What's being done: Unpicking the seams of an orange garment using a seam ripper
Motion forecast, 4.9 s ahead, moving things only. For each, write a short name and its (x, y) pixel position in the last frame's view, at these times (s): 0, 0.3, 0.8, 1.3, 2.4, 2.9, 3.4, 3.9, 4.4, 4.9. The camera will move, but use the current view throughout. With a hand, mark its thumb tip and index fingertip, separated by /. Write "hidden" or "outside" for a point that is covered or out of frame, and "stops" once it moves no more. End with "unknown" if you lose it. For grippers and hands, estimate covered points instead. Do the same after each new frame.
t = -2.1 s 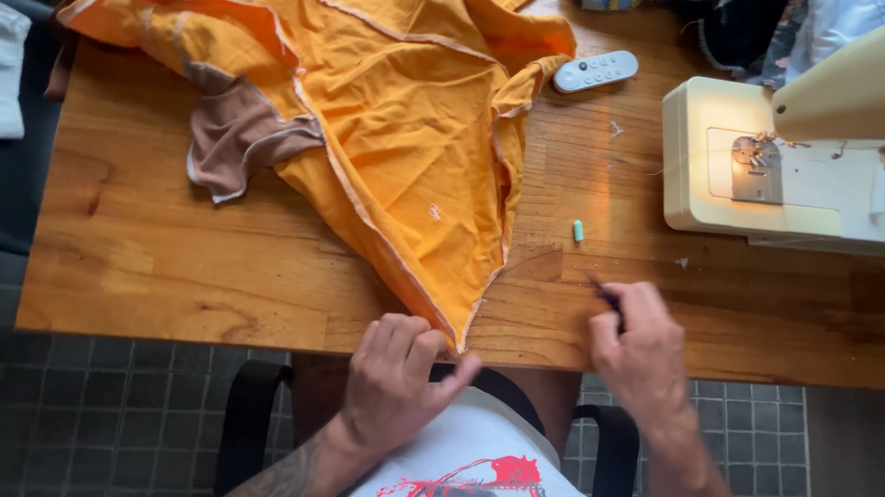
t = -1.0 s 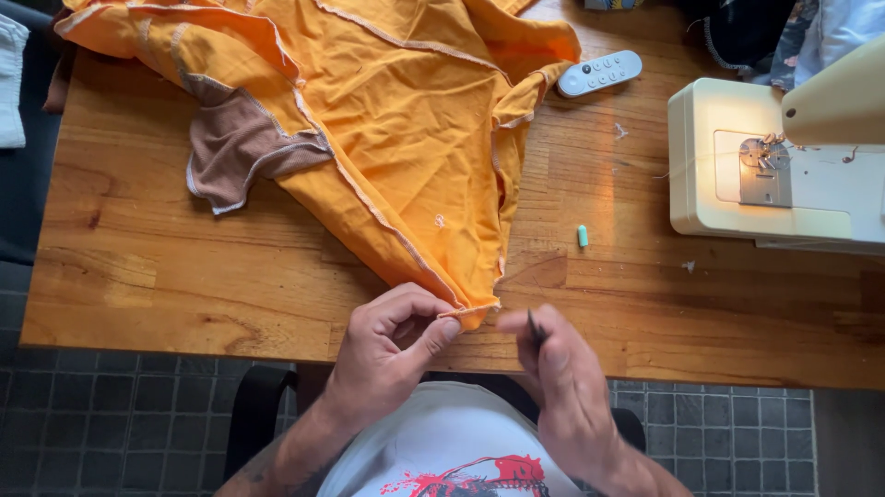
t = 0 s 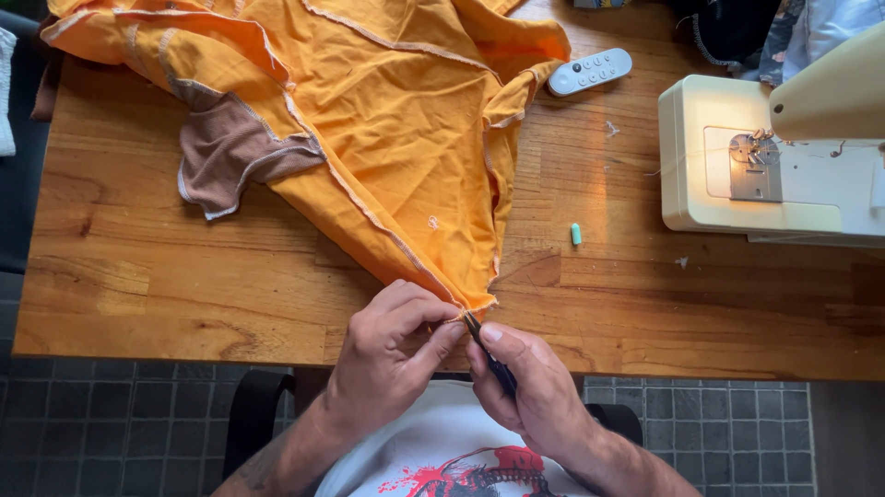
dark blue thread snips: (491, 353) (493, 354) (490, 359) (490, 361) (489, 363) (501, 343) (513, 324) (500, 301) (491, 296) (474, 317)
left hand: (460, 323)/(460, 320) (461, 325)/(462, 322) (460, 321)/(460, 318) (457, 322)/(462, 318) (463, 323)/(463, 312) (462, 325)/(464, 317) (457, 329)/(451, 330) (449, 320)/(446, 329) (427, 311)/(430, 318) (433, 314)/(440, 317)
right hand: (487, 329)/(475, 371) (488, 330)/(482, 373) (487, 336)/(479, 378) (487, 338)/(480, 381) (486, 340)/(480, 381) (501, 343)/(497, 390) (477, 323)/(482, 331) (462, 303)/(463, 307) (495, 312)/(493, 298) (477, 336)/(479, 306)

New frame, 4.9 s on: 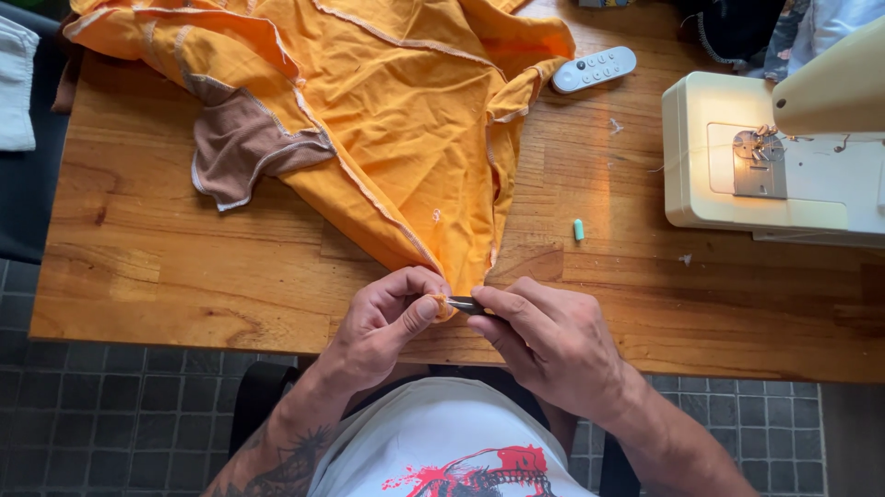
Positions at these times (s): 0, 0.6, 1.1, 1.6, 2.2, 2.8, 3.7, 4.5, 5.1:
dark blue thread snips: (473, 305) (470, 308) (471, 309) (474, 307) (475, 306) (477, 307) (484, 354) stops
left hand: (433, 304)/(440, 307) (434, 306)/(442, 309) (438, 302)/(444, 306) (441, 300)/(447, 304) (442, 301)/(446, 303) (444, 304)/(449, 306) (446, 304)/(452, 304) (449, 305)/(455, 303) (455, 309)/(458, 308)
right hand: (475, 324)/(477, 295) (474, 323)/(470, 300) (473, 327)/(474, 300) (475, 326)/(477, 301) (477, 324)/(478, 300) (478, 325)/(478, 302) (485, 322)/(456, 361) (483, 319)/(459, 361) (485, 320)/(469, 358)

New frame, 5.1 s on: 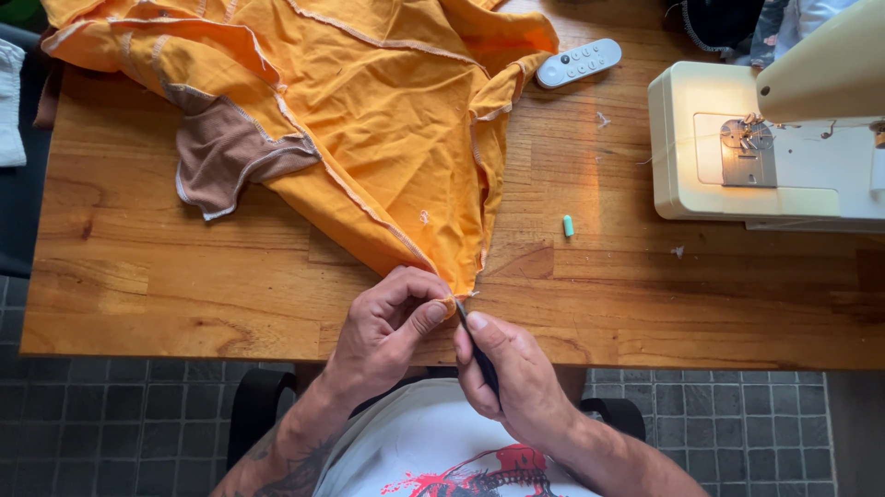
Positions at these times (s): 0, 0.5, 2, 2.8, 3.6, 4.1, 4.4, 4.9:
orange garment: (362, 123) (359, 122) (345, 78) (348, 72) stops
dark blue thread snips: (478, 351) (502, 302) (511, 169) (503, 178) (497, 185) stops
left hand: (443, 307)/(447, 306) (436, 312)/(439, 313) (471, 179)/(470, 177) (457, 178)/(458, 177) (461, 188)/(461, 189) stops
right hand: (475, 318)/(461, 356) (464, 306)/(462, 307) (478, 175)/(488, 182) (499, 188)/(498, 162) (507, 191)/(497, 173) stops

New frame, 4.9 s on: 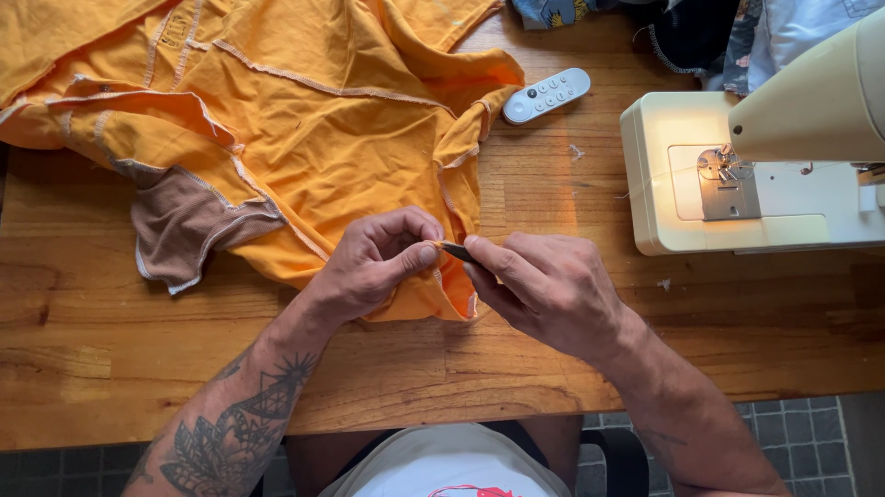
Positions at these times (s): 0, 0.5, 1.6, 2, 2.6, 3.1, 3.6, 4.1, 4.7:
orange garment: (310, 141) (313, 141) (301, 138) (301, 138) (299, 138) (300, 139) (292, 143) (297, 141) (301, 139)
dark blue thread snips: (467, 255) (475, 252) (483, 245) (486, 251) (492, 262) (480, 249) (479, 252) (466, 255) (457, 264)
left hand: (436, 248)/(437, 248) (444, 262)/(443, 264) (436, 258)/(438, 259) (441, 260)/(442, 255) (445, 265)/(440, 268) (436, 255)/(446, 264) (419, 240)/(424, 251) (421, 245)/(425, 248) (434, 260)/(439, 262)
right hand: (476, 260)/(463, 246) (474, 258)/(461, 241) (449, 248)/(449, 253) (463, 256)/(463, 262) (465, 263)/(464, 270) (455, 253)/(453, 256) (459, 256)/(463, 247) (469, 260)/(455, 229) (468, 274)/(448, 249)

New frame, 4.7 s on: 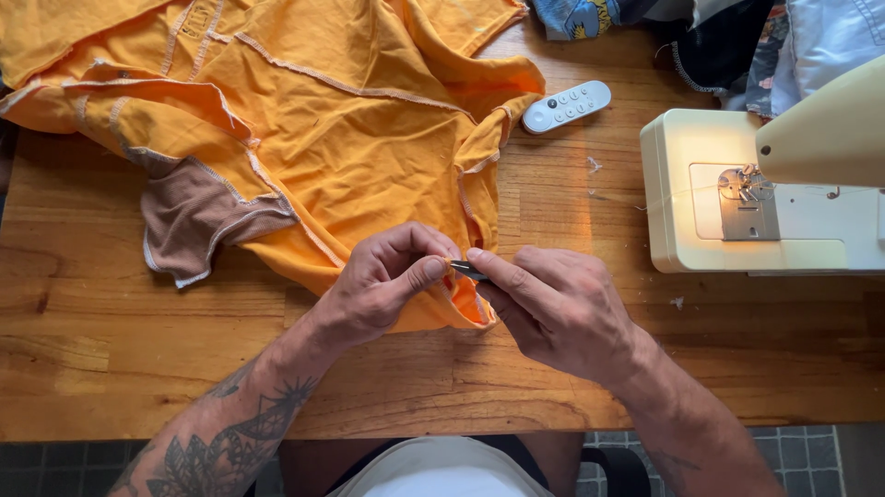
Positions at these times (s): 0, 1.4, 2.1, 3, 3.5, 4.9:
dark blue thread snips: (474, 272) (483, 279) (480, 282) (523, 246) (515, 250) (502, 267)
left hand: (448, 266)/(453, 269) (452, 268)/(457, 274) (457, 275)/(461, 281) (454, 266)/(452, 266) (445, 284)/(445, 282) (442, 305)/(434, 306)
right hand: (485, 283)/(466, 257) (491, 286)/(474, 270) (494, 287)/(474, 281) (489, 267)/(485, 265) (477, 265)/(476, 262) (460, 279)/(462, 284)

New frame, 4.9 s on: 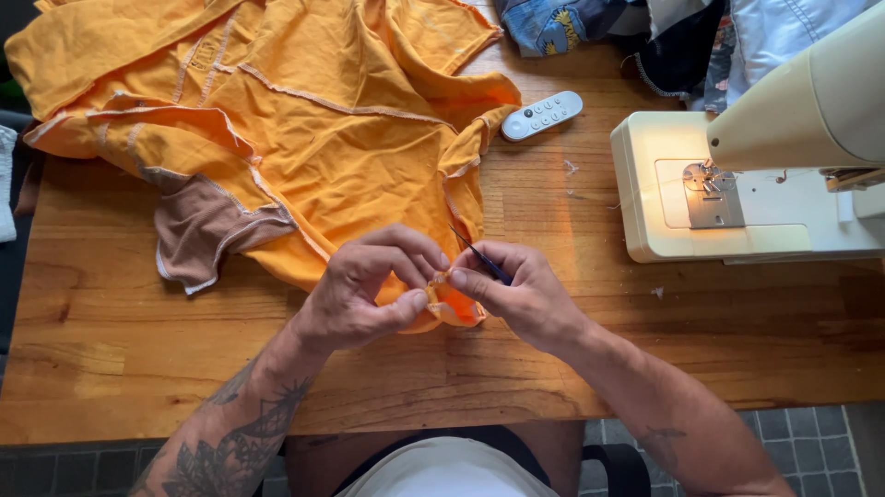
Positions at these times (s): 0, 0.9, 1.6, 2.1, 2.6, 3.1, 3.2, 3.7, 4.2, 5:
dark blue thread snips: (487, 262) (461, 276) (449, 277) (460, 278) (455, 279) (454, 278) (454, 278) (447, 283) (450, 284) (453, 287)
left hand: (431, 295)/(424, 297) (407, 283)/(399, 287) (416, 284)/(410, 286) (417, 282)/(413, 284) (420, 284)/(416, 286) (420, 284)/(418, 286) (420, 286)/(418, 285) (426, 290)/(421, 290) (424, 293)/(420, 295) (427, 300)/(420, 299)
right hand: (449, 275)/(451, 279) (455, 290)/(446, 255) (465, 279)/(430, 268) (458, 286)/(448, 258) (458, 285)/(446, 260) (459, 284)/(445, 260) (459, 286)/(445, 260) (455, 293)/(444, 274) (460, 294)/(449, 270) (463, 296)/(452, 275)

